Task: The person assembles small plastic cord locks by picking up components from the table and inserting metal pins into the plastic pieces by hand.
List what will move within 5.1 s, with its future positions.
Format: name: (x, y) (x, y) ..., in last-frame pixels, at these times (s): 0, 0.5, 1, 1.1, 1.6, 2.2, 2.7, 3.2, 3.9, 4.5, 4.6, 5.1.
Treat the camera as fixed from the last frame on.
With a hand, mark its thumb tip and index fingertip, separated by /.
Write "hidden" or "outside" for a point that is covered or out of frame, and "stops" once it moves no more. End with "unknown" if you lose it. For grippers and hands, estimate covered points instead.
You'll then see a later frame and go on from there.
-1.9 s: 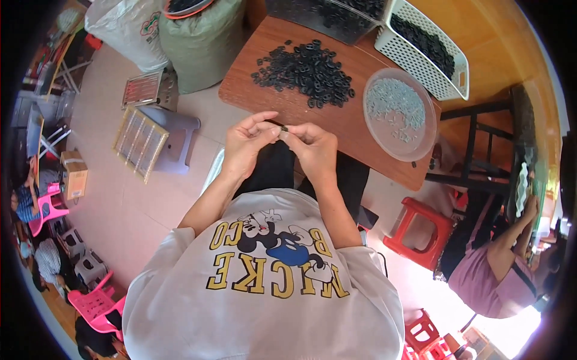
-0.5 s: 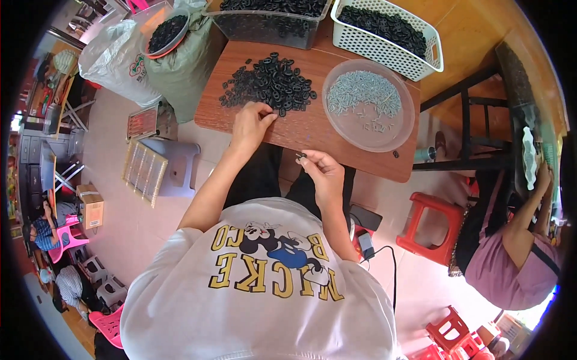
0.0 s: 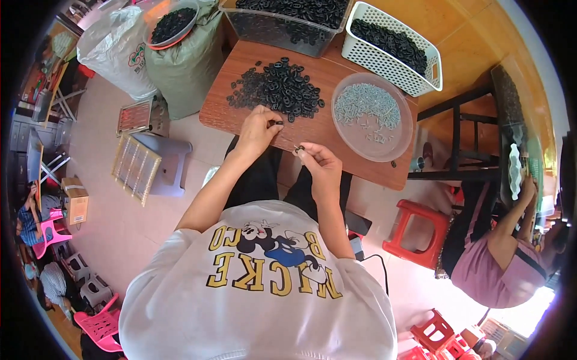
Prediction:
small black plastic cord lock insert: (298, 148) (294, 130) (279, 133) (278, 133) (274, 136) (270, 139) (273, 137) (271, 137) (273, 140) (439, 18) (416, 11) hidden
black oval cord lock shell: (278, 122) (276, 126) (269, 128) (270, 128) (273, 133) (270, 137) (272, 134) (271, 135) (273, 138) (439, 18) (416, 11) hidden
left hand: (280, 126)/(278, 118) (268, 127)/(276, 123) (260, 130)/(267, 121) (261, 133)/(268, 122) (268, 138)/(273, 125) (265, 148)/(267, 134) (265, 146)/(269, 128) (264, 146)/(267, 131) (266, 151)/(270, 134) (261, 159)/(267, 151) (267, 166)/(272, 159) (252, 178)/(256, 175)
right hand: (302, 153)/(301, 145) (297, 133)/(296, 126) (283, 136)/(284, 129) (282, 137)/(283, 131) (279, 139)/(280, 128) (273, 146)/(273, 130) (275, 144)/(277, 129) (274, 144)/(276, 129) (275, 146)/(276, 134) (438, 25)/(443, 20) (418, 18)/(425, 14) (409, 54)/(414, 50)

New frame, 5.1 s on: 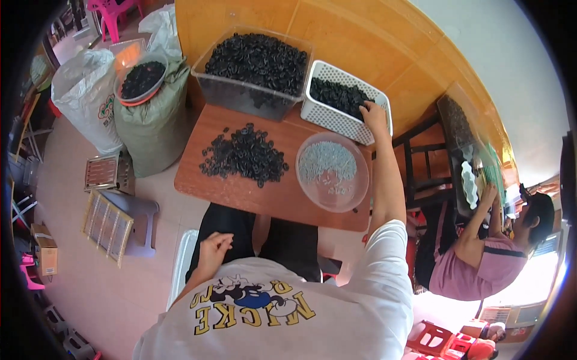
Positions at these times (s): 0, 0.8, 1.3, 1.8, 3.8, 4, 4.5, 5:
small black plastic cord lock insert: hidden hidden hidden hidden (242, 213) (240, 216) (255, 215) (286, 223)
left hand: (229, 240)/(231, 236) (238, 244)/(242, 239) (237, 249)/(242, 244) (245, 245)/(248, 241) (237, 212)/(241, 210) (234, 215)/(237, 211) (251, 219)/(252, 213) (285, 217)/(287, 213)
right hand: (361, 105)/(366, 101) (349, 121)/(336, 112) (333, 96)/(333, 88) (313, 128)/(307, 120) (251, 216)/(250, 209) (246, 222)/(246, 213) (260, 220)/(259, 217) (285, 227)/(282, 227)

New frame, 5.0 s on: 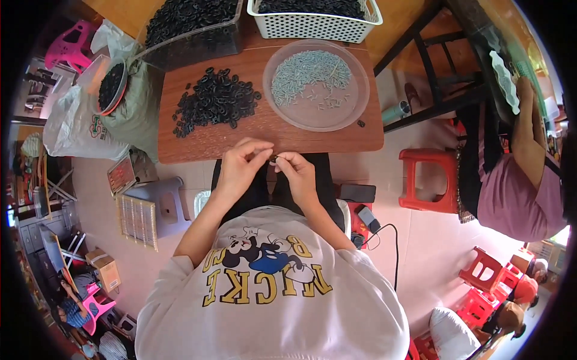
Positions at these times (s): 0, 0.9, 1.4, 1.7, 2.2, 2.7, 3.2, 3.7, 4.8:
small black plastic cord lock insert: (274, 158) (277, 186) (277, 186) (277, 187) (260, 153) (228, 149) (233, 151) (235, 152) (252, 145)
small metal spring pin: hidden hidden hidden (321, 75) (240, 136) (225, 148) (231, 151) (234, 154) hidden
left hand: (267, 153)/(269, 147) (304, 82)/(306, 79) (313, 82)/(315, 80) (316, 79)/(317, 74) (229, 139)/(232, 135) (216, 152)/(219, 142) (224, 155)/(227, 144) (224, 154)/(225, 141) (229, 130)/(230, 123)
right hand: (277, 163)/(274, 164) (279, 185)/(277, 186) (280, 185)/(276, 185) (280, 186)/(277, 186) (263, 158)/(258, 150) (232, 153)/(228, 144) (236, 156)/(235, 148) (238, 157)/(238, 151) (255, 148)/(255, 143)

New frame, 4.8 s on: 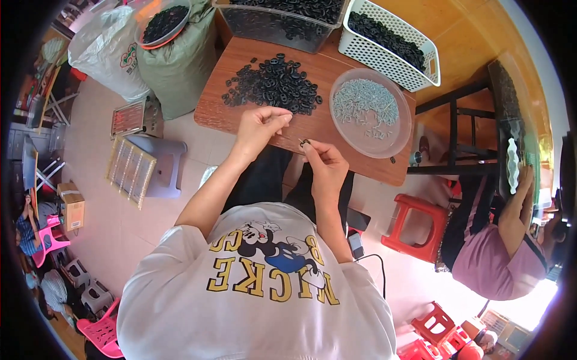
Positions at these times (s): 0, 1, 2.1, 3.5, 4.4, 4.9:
small black plastic cord lock insert: (305, 142) (305, 137) (285, 140) (282, 146) (279, 162) (270, 170)
black oval cord lock shell: hidden (278, 116) (283, 136) (281, 144) (279, 161) (270, 169)
left hand: (286, 120)/(288, 113) (270, 116)/(276, 109) (280, 144)/(283, 131) (274, 156)/(279, 140) (268, 169)/(274, 155) (266, 174)/(267, 165)
right hand: (308, 146)/(308, 142) (309, 141)/(309, 135) (291, 142)/(290, 139) (283, 154)/(285, 136) (280, 168)/(283, 151) (275, 178)/(274, 166)

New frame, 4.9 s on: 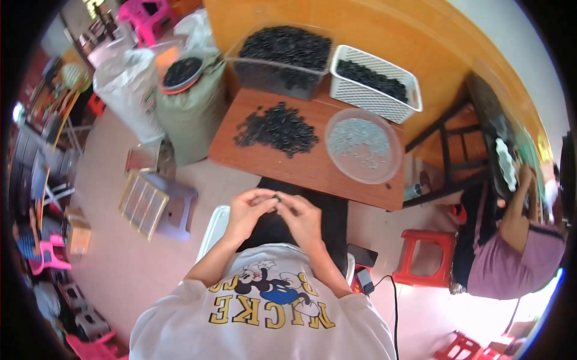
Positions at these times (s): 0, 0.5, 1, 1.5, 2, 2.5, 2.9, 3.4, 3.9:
small black plastic cord lock insert: (276, 198) (408, 83) hidden hidden hidden hidden hidden hidden hidden
black oval cord lock shell: (276, 197) (408, 83) hidden hidden hidden hidden hidden hidden hidden
small black plastic cord lock insert: hidden hidden hidden hidden hidden hidden (308, 155) (300, 180) (297, 183)
left hand: (272, 201)/(274, 194) (273, 210)/(275, 206) (275, 205)/(277, 202) (276, 206)/(278, 202) (275, 206)/(277, 202) (275, 207)/(277, 203) (276, 199)/(279, 195) (294, 181)/(296, 177) (291, 183)/(294, 182)
right hand: (280, 205)/(279, 193) (407, 91)/(413, 84) (313, 140)/(313, 136) (300, 163)/(300, 157) (309, 162)/(309, 152) (312, 149)/(315, 147) (314, 156)/(316, 155) (305, 181)/(302, 182) (302, 187)/(303, 183)

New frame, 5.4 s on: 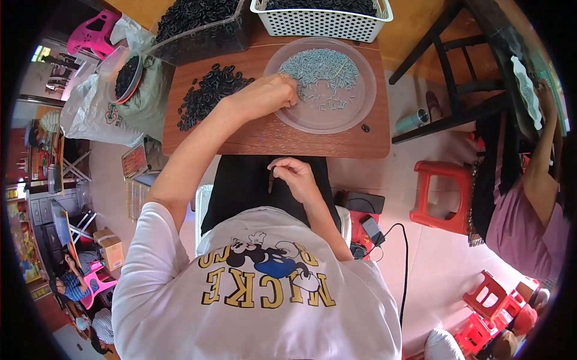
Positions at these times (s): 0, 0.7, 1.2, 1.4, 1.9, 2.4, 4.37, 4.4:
small black plastic cord lock insert: (273, 168) (274, 169) (272, 170) (272, 170) (272, 170) (273, 172) (241, 159) (241, 159)
small metal spring pin: hidden hidden hidden hidden hidden (303, 101) (239, 162) (240, 162)
left hand: (287, 103)/(285, 102) (292, 99)/(296, 93) (290, 102)/(295, 100) (292, 103)/(297, 101) (297, 102)/(301, 103) (297, 102)/(301, 101) (230, 159)/(235, 143) (231, 160)/(236, 144)
right hand: (276, 170)/(274, 168) (278, 170)/(276, 167) (276, 171)/(274, 169) (276, 171)/(273, 169) (276, 171)/(274, 169) (277, 174)/(275, 172) (241, 163)/(244, 159) (241, 164)/(244, 160)

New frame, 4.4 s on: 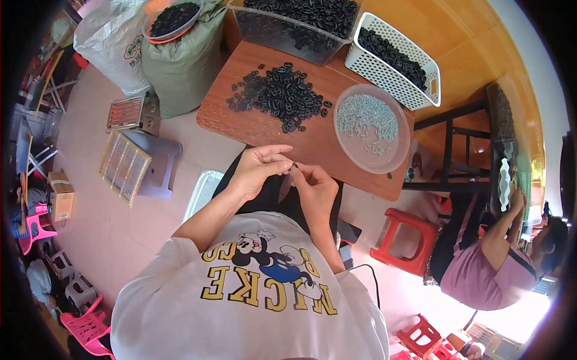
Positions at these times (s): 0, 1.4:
small black plastic cord lock insert: (295, 166) (305, 154)
small metal spring pin: (291, 167) (300, 154)
black oval cord lock shell: (301, 129) (290, 146)
left hand: (287, 163)/(290, 149) (284, 148)/(290, 139)
right hand: (295, 170)/(296, 167) (307, 159)/(308, 151)

